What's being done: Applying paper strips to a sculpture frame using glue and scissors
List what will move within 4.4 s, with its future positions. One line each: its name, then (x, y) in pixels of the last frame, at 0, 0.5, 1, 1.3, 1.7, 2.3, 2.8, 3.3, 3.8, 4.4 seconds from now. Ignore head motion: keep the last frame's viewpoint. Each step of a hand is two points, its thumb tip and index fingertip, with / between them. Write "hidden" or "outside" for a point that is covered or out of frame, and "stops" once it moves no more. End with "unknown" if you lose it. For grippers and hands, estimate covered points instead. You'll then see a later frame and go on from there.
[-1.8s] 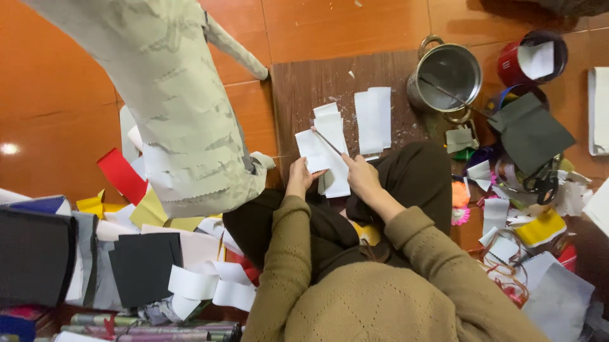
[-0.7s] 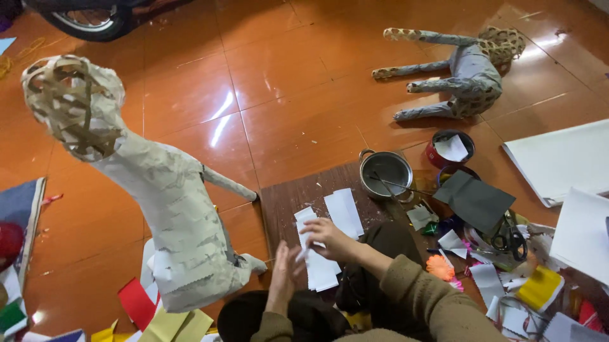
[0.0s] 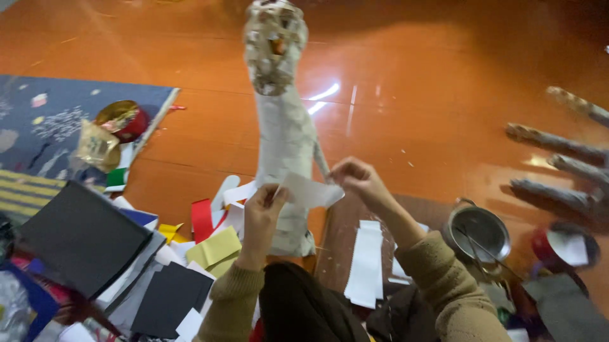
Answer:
white paper strip: (309, 192) (275, 112) (265, 88) (270, 86) (275, 89) (272, 92) (269, 87) (272, 80) (272, 80) hidden
left hand: (286, 190)/(289, 193) (246, 117)/(252, 118) (234, 81)/(244, 84) (239, 75)/(247, 81) (245, 75)/(251, 81) (244, 73)/(264, 77) (239, 78)/(238, 60) (235, 75)/(245, 54) (276, 165)/(273, 144) (339, 247)/(342, 246)
right hand: (340, 178)/(335, 171) (303, 106)/(301, 105) (293, 73)/(295, 68) (300, 67)/(296, 70) (299, 66)/(301, 63) (298, 71)/(281, 77) (297, 91)/(293, 68) (290, 98)/(286, 66) (353, 218)/(349, 210) (387, 259)/(387, 257)

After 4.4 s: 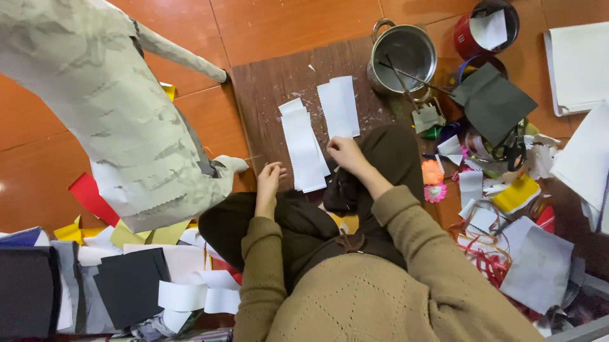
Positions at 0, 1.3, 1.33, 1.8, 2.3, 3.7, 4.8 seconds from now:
thin wooden glue stick: (403, 84) (403, 84) (403, 84) (398, 85) (400, 85) (386, 78) (369, 104)
white paper strip: (331, 111) (292, 136) (292, 135) (277, 151) (277, 152) (285, 153) (283, 153)
left hand: (276, 165)/(279, 161) (288, 154)/(289, 151) (289, 157)/(287, 152) (280, 174)/(270, 148) (280, 176)/(269, 150) (286, 170)/(272, 151) (281, 164)/(271, 158)
right hand: (329, 151)/(329, 149) (305, 171)/(296, 168) (309, 173)/(295, 166) (387, 100)/(394, 93) (400, 100)/(400, 91) (392, 105)/(389, 94) (367, 135)/(370, 126)

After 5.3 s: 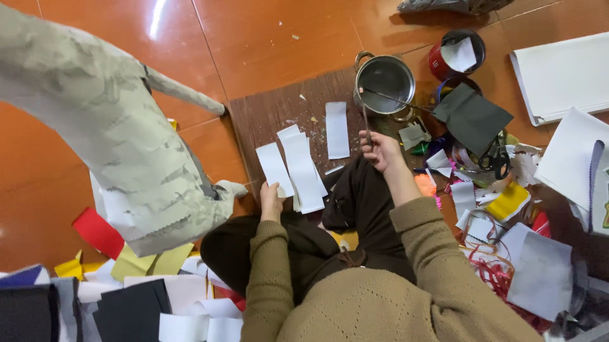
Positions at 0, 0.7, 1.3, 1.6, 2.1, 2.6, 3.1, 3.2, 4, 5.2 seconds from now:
thin wooden glue stick: (365, 120) (276, 170) (293, 200) (299, 201) (269, 164) (282, 165) (283, 163) (289, 160) (287, 151) (395, 114)
white paper strip: (275, 170) (274, 172) (273, 168) (272, 169) (273, 169) (273, 170) (273, 168) (273, 168) (273, 167) (307, 169)
left hand: (276, 180)/(266, 177) (276, 184)/(270, 182) (273, 180)/(268, 184) (270, 180)/(269, 183) (270, 179)/(269, 183) (271, 180)/(271, 182) (271, 178)/(271, 180) (272, 178)/(272, 179) (272, 174)/(269, 176) (292, 168)/(301, 161)
right hand: (372, 138)/(362, 132) (297, 177)/(289, 174) (316, 212)/(309, 206) (321, 213)/(315, 208) (288, 175)/(276, 168) (303, 176)/(292, 169) (305, 178)/(291, 168) (307, 174)/(294, 165) (302, 167)/(291, 157) (326, 170)/(313, 168)

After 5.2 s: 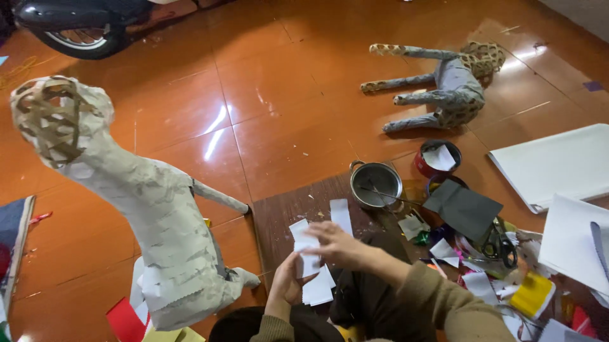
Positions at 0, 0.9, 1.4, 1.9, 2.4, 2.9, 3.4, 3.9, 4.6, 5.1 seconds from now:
white paper strip: (307, 253) (186, 239) (82, 166) (99, 163) (110, 164) (93, 167) (98, 165) (90, 166) hidden hidden
left hand: (296, 253)/(305, 248) (144, 271)/(142, 272) (31, 190)/(46, 189) (52, 168)/(68, 170) (79, 166)/(67, 163) (38, 174)/(45, 154) (24, 178)/(47, 144) (35, 189)/(83, 161) (282, 268)/(285, 259) (304, 279)/(302, 280)
right hand: (322, 252)/(309, 248) (225, 227)/(222, 221) (130, 146)/(129, 142) (112, 141)/(122, 143) (137, 144)/(136, 136) (113, 138)/(120, 120) (111, 123)/(130, 102) (116, 171)/(119, 140) (321, 303)/(317, 287) (322, 279)/(325, 273)

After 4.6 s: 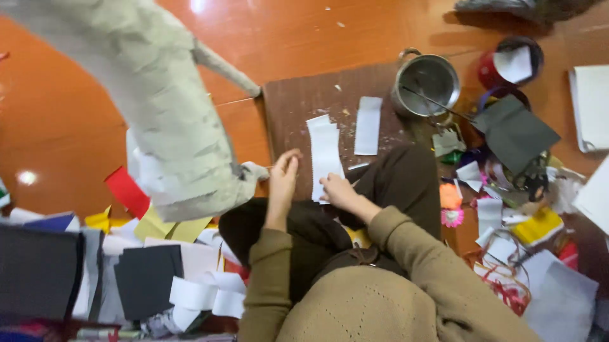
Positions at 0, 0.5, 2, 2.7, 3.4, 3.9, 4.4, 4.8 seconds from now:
thin wooden glue stick: (429, 109) (429, 109) (429, 109) (426, 99) (407, 107) (326, 145) (331, 174) (338, 192)
long white paper strip: hidden hidden hidden (334, 146) (315, 157) (310, 153) (305, 152) (306, 147)
stack of white paper strips: (325, 159) (325, 159) (326, 162) (342, 158) stops
left hand: (295, 163)/(298, 153) (309, 170)/(305, 169) (322, 164)/(320, 154) (325, 171)/(323, 162) (311, 165)/(304, 160) (312, 176)/(305, 163) (309, 174)/(306, 175) (308, 168)/(304, 171)
right hand: (321, 194)/(320, 180) (328, 173)/(331, 168) (334, 153)/(331, 136) (418, 118)/(426, 103) (401, 131)/(398, 126) (347, 160)/(337, 152) (354, 189)/(342, 182) (364, 208)/(354, 202)

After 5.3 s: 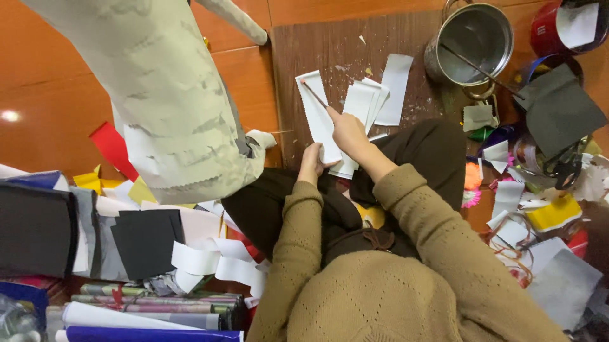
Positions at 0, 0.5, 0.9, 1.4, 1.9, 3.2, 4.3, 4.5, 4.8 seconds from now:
thin wooden glue stick: (322, 103) (328, 101) (335, 112) (346, 102) (449, 89) hidden (488, 170) stops
long white paper strip: (318, 116) (318, 117) (319, 118) (320, 117) (316, 117) outside outside outside outside
left hand: (321, 140)/(317, 142) (322, 141)/(318, 142) (324, 144)/(315, 142) (323, 159)/(327, 143) (323, 150)/(316, 146) outside outside outside outside
right hand: (338, 126)/(329, 115) (346, 121)/(333, 107) (351, 126)/(342, 118) (358, 113)/(349, 103) (451, 91)/(444, 89) outside outside outside outside

